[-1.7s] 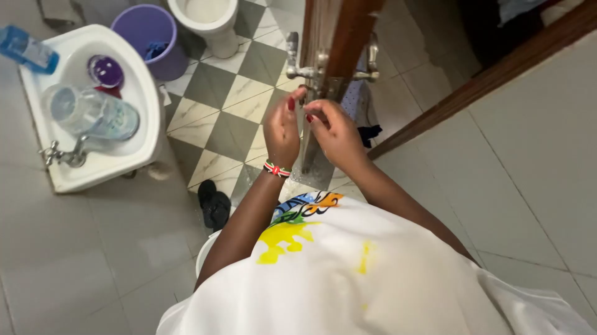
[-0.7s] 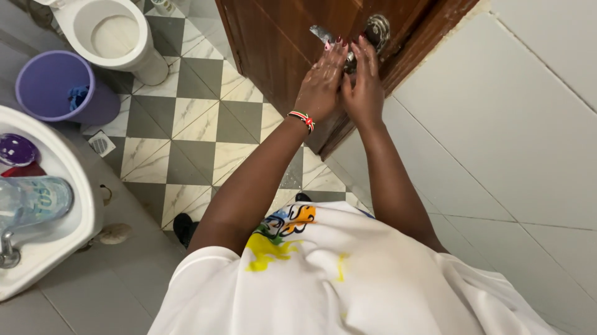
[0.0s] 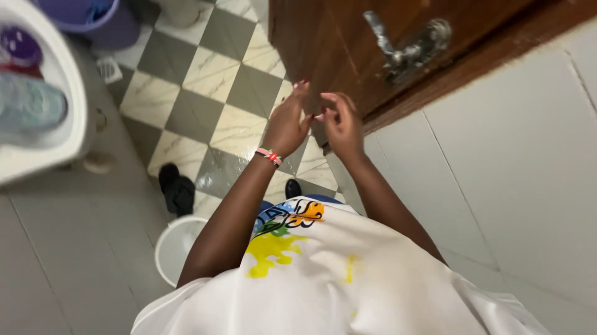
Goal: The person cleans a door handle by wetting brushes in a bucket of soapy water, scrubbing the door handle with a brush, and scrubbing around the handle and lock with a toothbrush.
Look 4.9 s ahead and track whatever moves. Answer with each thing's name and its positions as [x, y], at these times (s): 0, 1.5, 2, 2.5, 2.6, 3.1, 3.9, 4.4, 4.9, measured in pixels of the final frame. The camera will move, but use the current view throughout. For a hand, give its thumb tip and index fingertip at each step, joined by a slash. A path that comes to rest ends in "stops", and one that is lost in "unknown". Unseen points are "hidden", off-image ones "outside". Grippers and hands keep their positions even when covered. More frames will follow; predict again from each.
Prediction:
black scrub brush with white bristles: hidden hidden hidden hidden hidden hidden hidden [229, 303] [285, 249]
orange and black toothbrush: hidden hidden hidden hidden [201, 278] [202, 285] [203, 297] hidden hidden
left hand: [310, 117]/[305, 83] [228, 323]/[225, 323] [196, 311]/[187, 314] [210, 274]/[196, 278] [213, 282]/[207, 284] [206, 286]/[202, 283] [174, 308]/[176, 307] [208, 324]/[214, 318] [283, 248]/[284, 241]
right hand: [328, 109]/[324, 95] [226, 311]/[225, 311] [201, 289]/[201, 289] [204, 278]/[204, 276] [211, 277]/[209, 276] [206, 274]/[206, 263] [196, 280]/[200, 274] [226, 289]/[221, 296] [305, 234]/[302, 227]

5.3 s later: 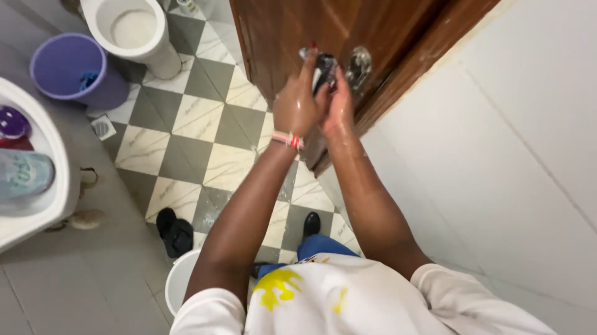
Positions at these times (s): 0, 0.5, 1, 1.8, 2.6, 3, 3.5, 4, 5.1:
black scrub brush with white bristles: [323, 72] [333, 41] [324, 25] [304, 44] [264, 72] [268, 69] [303, 42] [304, 62] [283, 18]
left hand: [325, 90]/[312, 49] [335, 57]/[326, 14] [327, 34]/outside [304, 57]/[305, 21] [262, 68]/[260, 57] [262, 60]/[268, 55] [290, 33]/[303, 33] [294, 51]/[306, 53] [285, 29]/outside
right hand: [341, 66]/[326, 63] [358, 41]/[334, 45] [349, 37]/[324, 40] [346, 47]/[320, 44] [293, 75]/[317, 45] [297, 64]/[303, 41] [310, 44]/[313, 18] [311, 56]/[309, 18] [310, 47]/[310, 30]

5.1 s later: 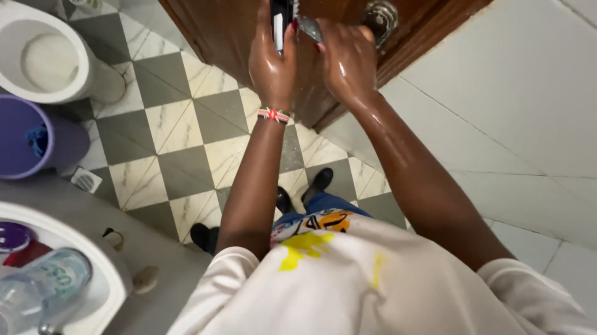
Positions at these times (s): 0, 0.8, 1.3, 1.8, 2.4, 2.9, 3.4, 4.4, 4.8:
black scrub brush with white bristles: [285, 20] [290, 18] [276, 41] [260, 95] [268, 104] [274, 106] [275, 115] [267, 124] [326, 33]
left hand: [290, 32]/[263, 1] [301, 36]/[276, 1] [271, 32]/[253, 14] [254, 90]/[252, 76] [258, 95]/[263, 86] [262, 98]/[269, 89] [265, 108]/[270, 99] [260, 115]/[263, 106] [333, 49]/[314, 19]
right hand: [325, 41]/[321, 21] [317, 38]/[319, 22] [329, 35]/outside [390, 65]/[369, 56] [369, 72]/[362, 75] [354, 79]/[345, 78] [329, 36]/[322, 38] [334, 34]/[322, 45] [348, 30]/[336, 30]

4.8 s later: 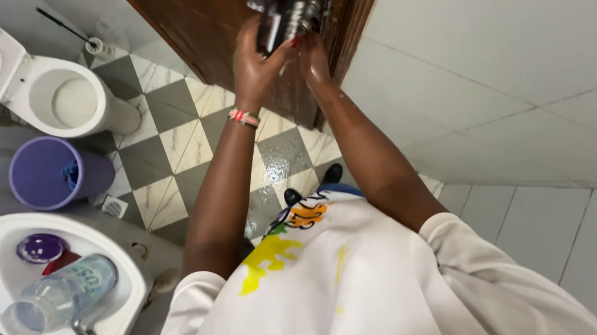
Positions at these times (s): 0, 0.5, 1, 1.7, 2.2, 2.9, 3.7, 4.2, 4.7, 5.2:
black scrub brush with white bristles: [280, 26] [298, 12] hidden hidden hidden [303, 11] [300, 15] [298, 18] [262, 59] [269, 27]
key with gold ornament: hidden hidden hidden hidden hidden hidden hidden hidden [351, 24] [324, 39]
left hand: [289, 39]/[267, 15] [312, 13]/outside [312, 11]/[302, 25] [313, 12]/[304, 21] [309, 7]/[298, 26] [317, 6]/[303, 4] [317, 5]/[305, 21] [314, 7]/[302, 19] [268, 62]/[258, 58] [283, 27]/[246, 32]
right hand: [314, 24]/[303, 26] [318, 25]/[308, 15] [320, 28]/[320, 25] [328, 26]/[315, 30] [322, 19]/[315, 25] [324, 30]/[318, 34] [327, 29]/[325, 36] [302, 89]/[298, 90] [346, 37]/[347, 37] [327, 51]/[330, 59]

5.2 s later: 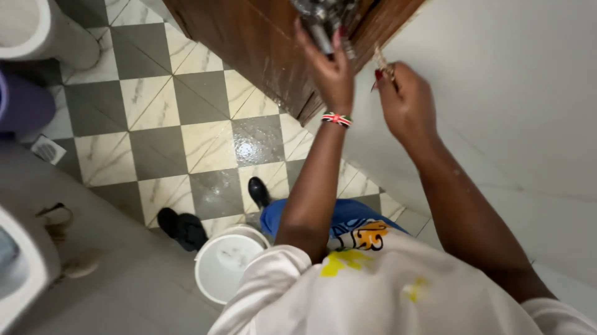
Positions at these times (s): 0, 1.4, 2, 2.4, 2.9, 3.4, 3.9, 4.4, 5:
black scrub brush with white bristles: [321, 30] [316, 27] [314, 55] [288, 62] [319, 33] [314, 6] [312, 38] [317, 15] [321, 24]
key with gold ornament: [383, 65] [368, 52] [377, 64] [364, 87] [333, 94] [354, 113] [360, 95] [366, 90] [366, 92]
left hand: [336, 35]/[294, 26] [328, 28]/[285, 23] [315, 52]/[294, 50] [307, 71]/[257, 53] [324, 43]/[294, 16] [341, 22]/[286, 1] [327, 44]/[299, 25] [328, 40]/[306, 24] [330, 49]/[305, 37]
right hand: [383, 78]/[381, 86] [367, 64]/[364, 74] [378, 73]/[375, 85] [368, 99]/[358, 101] [335, 78]/[326, 75] [353, 103]/[343, 106] [360, 95]/[348, 100] [363, 92]/[350, 98] [365, 91]/[352, 97]

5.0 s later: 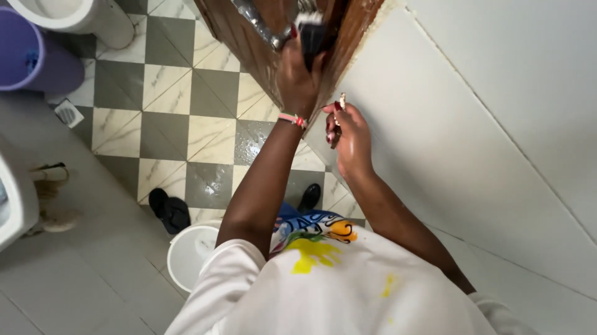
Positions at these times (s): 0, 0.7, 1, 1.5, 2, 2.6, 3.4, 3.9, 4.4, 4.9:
black scrub brush with white bristles: [311, 37] [316, 35] [327, 31] [294, 85] [333, 52] [338, 45] [313, 31] [291, 15] [298, 9] [283, 128]
key with gold ornament: [340, 108] [339, 111] [342, 107] [347, 100] [380, 95] [398, 112] [365, 109] [362, 108] [360, 109] [342, 132]
left hand: [318, 62]/[292, 47] [324, 59]/[304, 42] [330, 60]/[310, 38] [300, 85]/[278, 66] [338, 51]/[306, 36] [345, 46]/[305, 37] [324, 36]/[300, 30] [309, 36]/outside [310, 38]/[276, 1] [300, 134]/[263, 112]
right hand: [339, 106]/[327, 109] [343, 93]/[332, 112] [352, 91]/[339, 117] [383, 85]/[333, 104] [397, 84]/[368, 97] [412, 101]/[384, 112] [372, 103]/[353, 114] [371, 99]/[349, 111] [370, 100]/[348, 115] [344, 123]/[333, 134]

